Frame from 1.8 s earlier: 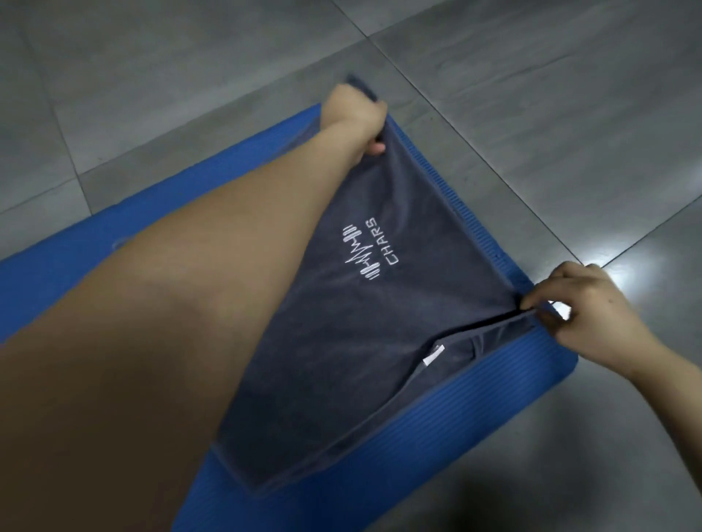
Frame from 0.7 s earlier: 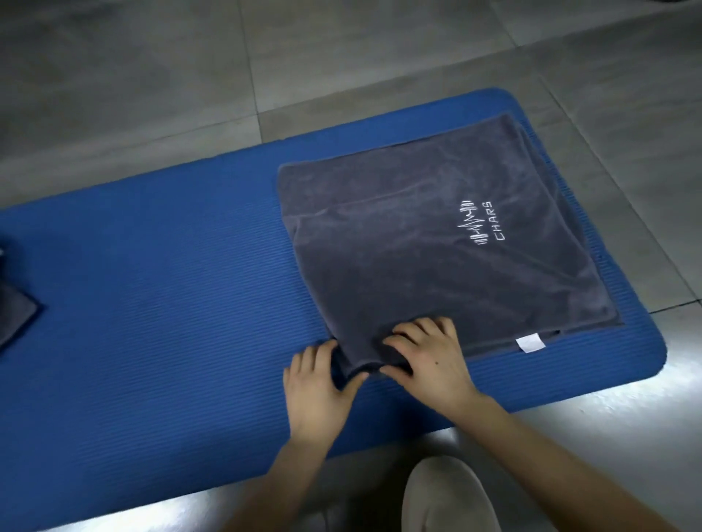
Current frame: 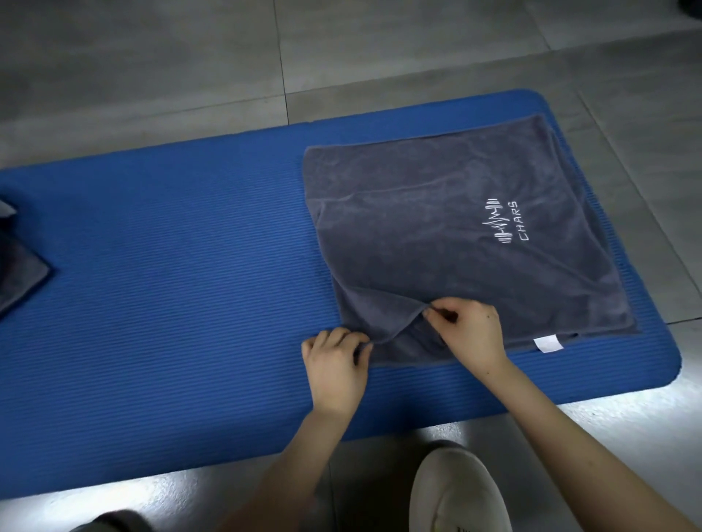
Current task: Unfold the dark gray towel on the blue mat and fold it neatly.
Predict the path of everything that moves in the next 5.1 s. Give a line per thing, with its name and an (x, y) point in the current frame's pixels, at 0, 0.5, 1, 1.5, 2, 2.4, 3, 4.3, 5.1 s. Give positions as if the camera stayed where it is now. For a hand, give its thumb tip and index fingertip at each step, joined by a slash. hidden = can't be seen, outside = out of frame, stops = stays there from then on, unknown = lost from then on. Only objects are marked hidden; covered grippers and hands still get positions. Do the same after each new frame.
dark gray towel: (461, 241) (460, 242) (453, 241) (442, 247) (438, 249) (419, 244) (399, 263) (380, 260) (315, 269)
left hand: (370, 350)/(367, 345) (318, 391)/(317, 387) (373, 361)/(381, 327) (394, 334)/(401, 319) (461, 353)/(466, 325) (349, 275)/(359, 273) (367, 286)/(371, 285) (334, 325)/(325, 320) (161, 262)/(165, 236)
right hand: (425, 307)/(424, 310) (432, 375)/(412, 358) (470, 353)/(455, 331) (582, 308)/(592, 312) (626, 298)/(634, 302) (453, 290)/(455, 272) (377, 201)/(393, 196) (317, 208)/(324, 195) (364, 349)/(348, 338)

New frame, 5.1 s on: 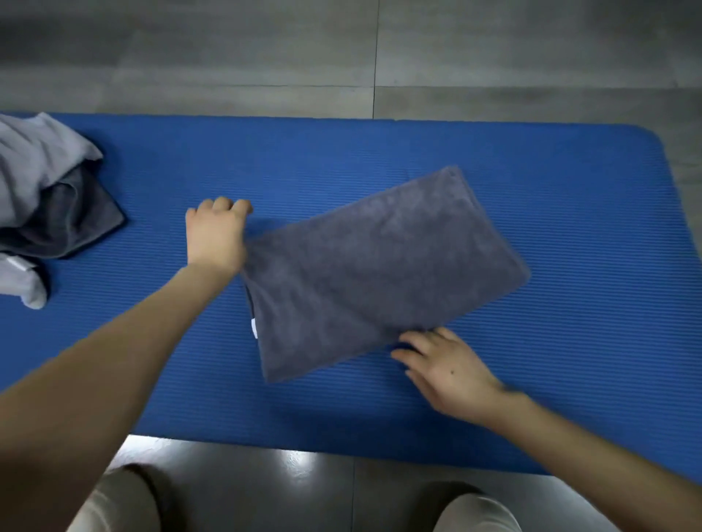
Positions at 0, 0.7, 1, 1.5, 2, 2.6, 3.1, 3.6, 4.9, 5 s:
dark gray towel: (375, 274) (378, 290) (382, 309) (386, 296) (388, 294) (390, 280) (403, 238) (412, 237) outside hidden
left hand: (231, 237)/(239, 211) (270, 350)/(296, 326) (243, 358)/(268, 347) (263, 241)/(264, 240) (307, 244)/(306, 233) (392, 301)/(379, 292) (434, 185)/(408, 188) (409, 158)/(394, 163) outside unknown
right hand: (412, 370)/(398, 354) (460, 354)/(449, 339) (503, 394)/(485, 377) (515, 284)/(510, 281) (465, 285)/(476, 268) (405, 289)/(402, 291) (451, 244)/(435, 269) (461, 191)/(472, 191) outside outside

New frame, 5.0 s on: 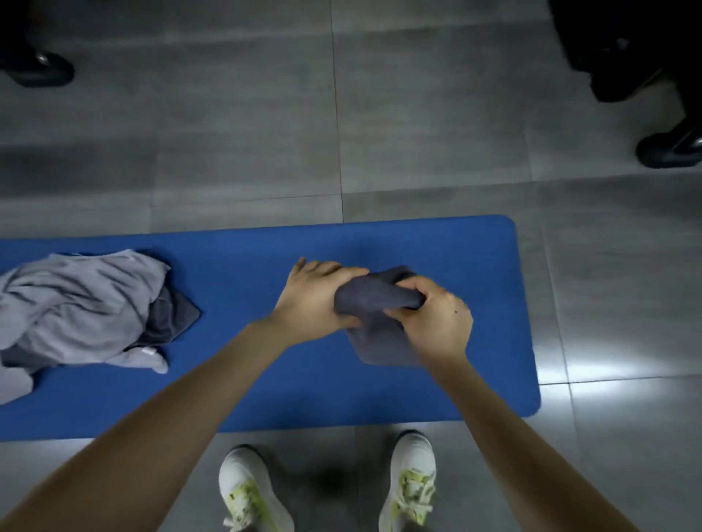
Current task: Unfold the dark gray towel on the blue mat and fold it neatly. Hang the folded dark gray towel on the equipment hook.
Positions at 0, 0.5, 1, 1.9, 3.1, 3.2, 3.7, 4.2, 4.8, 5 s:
dark gray towel: (382, 316) outside outside outside outside outside outside outside outside outside
left hand: (365, 323)/(366, 270) outside outside outside outside outside outside outside outside outside
right hand: (392, 300)/(393, 287) outside outside outside outside outside outside outside outside outside

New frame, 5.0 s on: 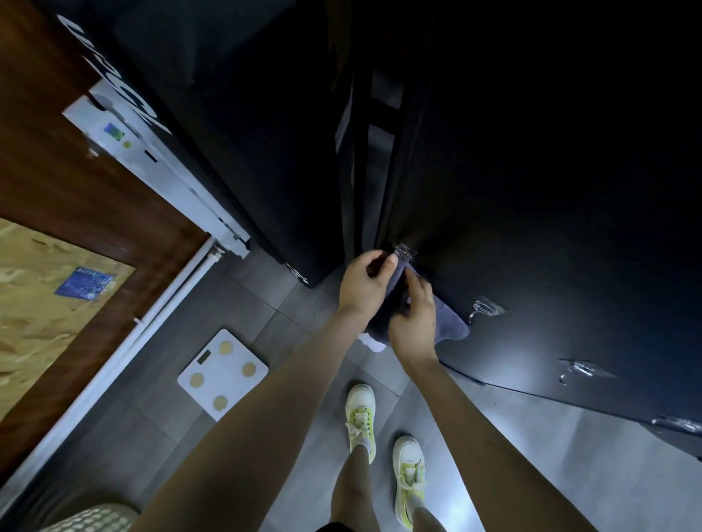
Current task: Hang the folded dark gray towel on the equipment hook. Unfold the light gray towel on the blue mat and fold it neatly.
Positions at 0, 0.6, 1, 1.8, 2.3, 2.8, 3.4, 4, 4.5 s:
dark gray towel: (398, 305) (384, 300) (397, 313) stops
left hand: (391, 256)/(388, 255) (376, 254)/(379, 253) (400, 294)/(403, 295) outside outside unknown
right hand: (400, 313)/(401, 271) (405, 305)/(402, 279) (450, 350)/(440, 348) outside outside outside unknown

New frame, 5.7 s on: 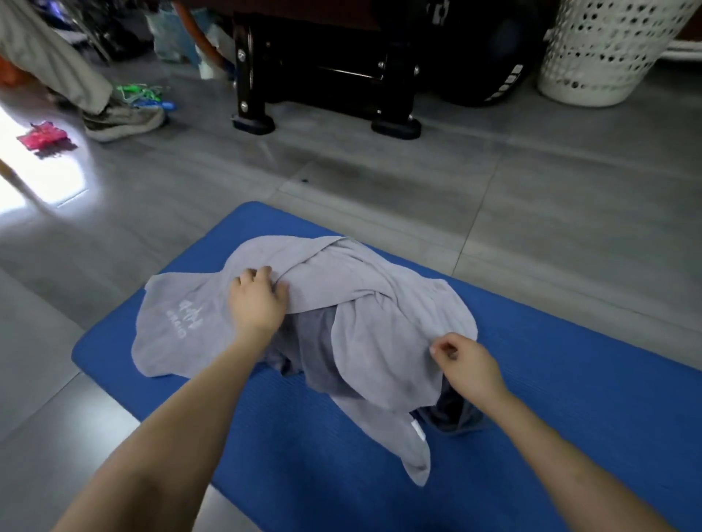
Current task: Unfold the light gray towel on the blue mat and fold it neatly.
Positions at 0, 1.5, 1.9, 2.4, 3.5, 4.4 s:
light gray towel: (329, 296) outside outside outside outside outside

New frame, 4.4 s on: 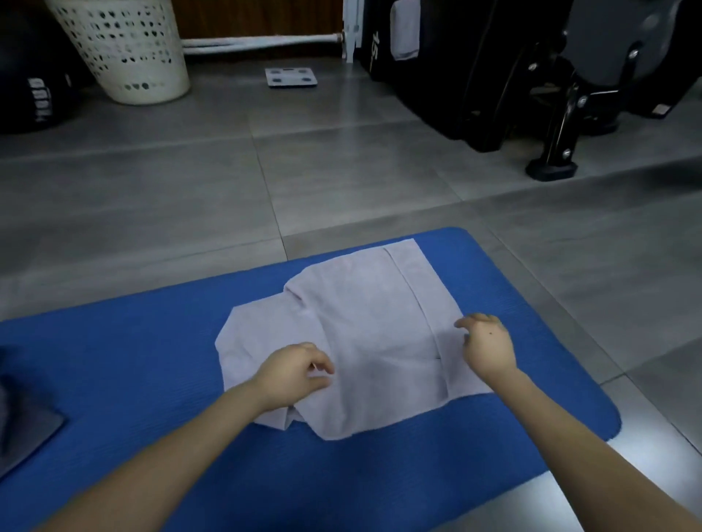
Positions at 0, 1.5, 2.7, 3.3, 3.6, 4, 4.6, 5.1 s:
light gray towel: (356, 340) (322, 342) (275, 338) (269, 341) (248, 346) (223, 373) (254, 385) (240, 387)
left hand: (330, 376)/(334, 371) (190, 368)/(200, 367) (65, 393)/(48, 402) (55, 382)/(53, 391) outside outside (93, 453)/(96, 428) (329, 391)/(333, 372)
right hand: (474, 340)/(460, 325) (322, 364)/(314, 353) (217, 320)/(220, 312) (224, 361)/(226, 370) (191, 365)/(201, 358) (237, 467)/(218, 460) (238, 464)/(239, 469) (454, 378)/(466, 372)

